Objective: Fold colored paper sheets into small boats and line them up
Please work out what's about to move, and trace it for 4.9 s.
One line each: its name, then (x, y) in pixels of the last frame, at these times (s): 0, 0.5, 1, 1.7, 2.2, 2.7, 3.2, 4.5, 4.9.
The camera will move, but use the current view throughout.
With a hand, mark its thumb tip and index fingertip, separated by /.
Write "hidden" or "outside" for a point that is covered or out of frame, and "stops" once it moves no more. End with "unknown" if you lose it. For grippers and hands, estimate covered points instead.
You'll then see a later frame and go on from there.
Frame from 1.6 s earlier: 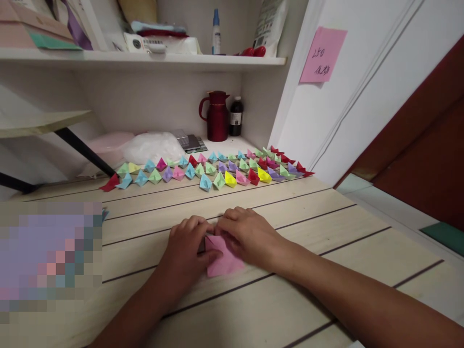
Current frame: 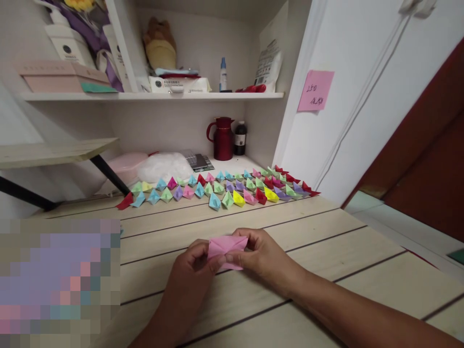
pink origami paper: (228, 250) (226, 257) (217, 266) (225, 260) (222, 260) (223, 261) (224, 263) (219, 250) (222, 253)
left hand: (226, 256)/(225, 257) (206, 256)/(218, 252) (199, 259)/(210, 254) (216, 256)/(210, 266) (213, 259)/(213, 247) (217, 273)/(223, 260) (215, 257)/(222, 265) (227, 260)/(221, 247) (216, 261)/(223, 246)
right hand: (223, 260)/(231, 255) (236, 253)/(229, 258) (232, 270)/(225, 272) (232, 257)/(236, 258) (234, 261)/(226, 251) (230, 253)/(228, 258) (225, 269)/(223, 258) (223, 250)/(223, 252) (230, 255)/(227, 256)

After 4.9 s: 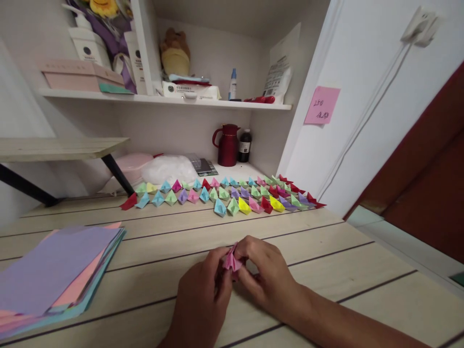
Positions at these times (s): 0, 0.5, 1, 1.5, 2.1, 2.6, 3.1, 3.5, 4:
pink origami paper: (231, 261) (235, 274) (243, 281) (237, 270) (230, 267) (238, 258) (233, 266) (231, 272) (229, 270)
left hand: (225, 269)/(232, 254) (227, 274)/(228, 273) (232, 282)/(231, 276) (228, 274)/(226, 268) (216, 273)/(222, 270) (235, 269)/(222, 239) (219, 248)/(227, 237) (226, 255)/(228, 247) (228, 258)/(226, 249)
right hand: (240, 264)/(238, 265) (243, 270)/(242, 272) (245, 275)/(235, 259) (248, 266)/(236, 259) (241, 269)/(222, 252) (250, 250)/(231, 244) (246, 258)/(227, 257) (244, 261)/(224, 249) (229, 267)/(240, 273)

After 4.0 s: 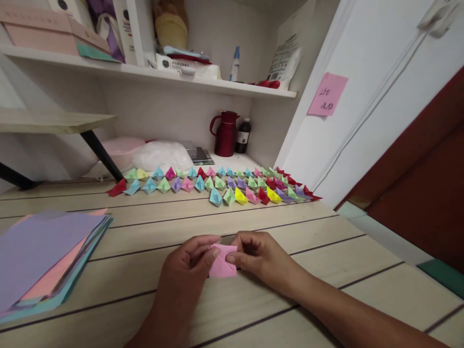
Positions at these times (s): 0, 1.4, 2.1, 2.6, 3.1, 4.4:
pink origami paper: (223, 261) (213, 267) (220, 270) stops
left hand: (223, 249)/(220, 239) (201, 245)/(207, 231) (209, 269)/(210, 269) (214, 287)/(216, 274) (212, 264)/(214, 270) (206, 264)/(210, 259)
right hand: (224, 257)/(235, 263) (224, 266)/(225, 272) (237, 278)/(234, 282) (234, 279)/(227, 272) (229, 256)/(224, 253) (221, 268)/(223, 260)

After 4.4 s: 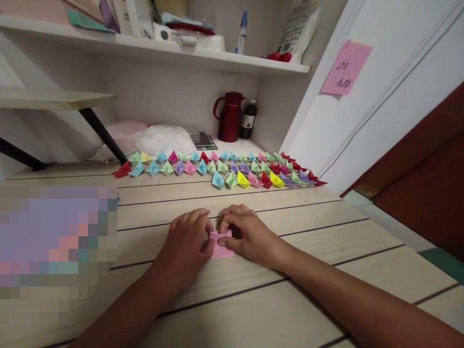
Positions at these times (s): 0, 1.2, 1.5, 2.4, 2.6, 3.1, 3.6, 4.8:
pink origami paper: (221, 245) (221, 217) (220, 216) (221, 226) (226, 229) (220, 231) (223, 236) (218, 235)
left hand: (207, 239)/(211, 235) (216, 223)/(217, 227) (220, 223)/(218, 224) (222, 225)/(216, 233) (226, 231)/(220, 236) (211, 239)/(214, 217) (210, 239)/(218, 241) (212, 231)/(207, 237)
right hand: (221, 243)/(223, 235) (219, 234)/(223, 215) (222, 229)/(234, 230) (223, 234)/(228, 223) (220, 238)/(228, 231) (227, 226)/(230, 235) (231, 247)/(226, 239) (224, 229)/(227, 226)

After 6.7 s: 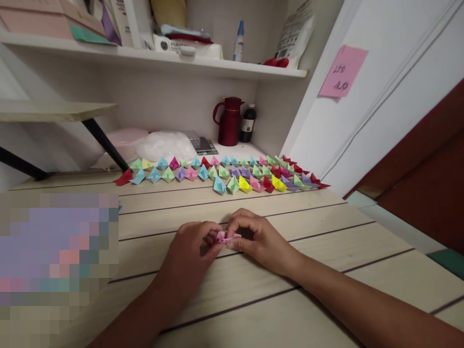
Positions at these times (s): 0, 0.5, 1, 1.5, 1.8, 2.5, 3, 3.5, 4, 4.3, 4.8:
pink origami paper: (225, 238) (230, 235) (226, 224) (228, 227) (227, 225) (232, 238) (237, 246) stops
left hand: (221, 242)/(224, 238) (223, 237)/(228, 232) (224, 227)/(219, 230) (222, 226)/(224, 250) (218, 222)/(225, 242) (234, 240)/(235, 245) (234, 239)/(237, 259) (232, 236)/(233, 253) (230, 235)/(243, 248) (233, 236)/(237, 254) (235, 240)/(237, 257)
right hand: (226, 242)/(229, 242) (227, 238)/(233, 240) (232, 229)/(238, 234) (230, 230)/(236, 247) (236, 220)/(237, 246) (232, 241)/(238, 274) (241, 226)/(230, 231) (242, 238)/(226, 230) (243, 241)/(227, 230) (240, 243)/(232, 237) (235, 244)/(236, 239)

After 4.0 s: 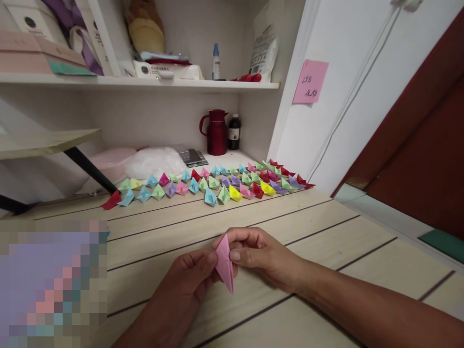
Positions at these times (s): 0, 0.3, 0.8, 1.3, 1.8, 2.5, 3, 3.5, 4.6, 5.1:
pink origami paper: (225, 262) (227, 259) (229, 261) (222, 256) (210, 261) (213, 256) (215, 255) (215, 260) (218, 256) (222, 252)
left hand: (219, 252)/(233, 264) (223, 253)/(228, 271) (225, 256)/(229, 274) (216, 245)/(226, 249) (210, 244)/(221, 252) (207, 244)/(212, 251) (208, 244)/(211, 254) (211, 244)/(211, 261) (213, 248)/(211, 248) (216, 256)/(213, 268)
right hand: (231, 257)/(216, 248) (229, 260)/(221, 254) (226, 261)/(227, 254) (228, 249)/(222, 252) (221, 260)/(216, 265) (212, 290)/(218, 269) (215, 265)/(223, 279) (218, 272)/(223, 297) (222, 269)/(226, 288) (223, 257)/(227, 252)

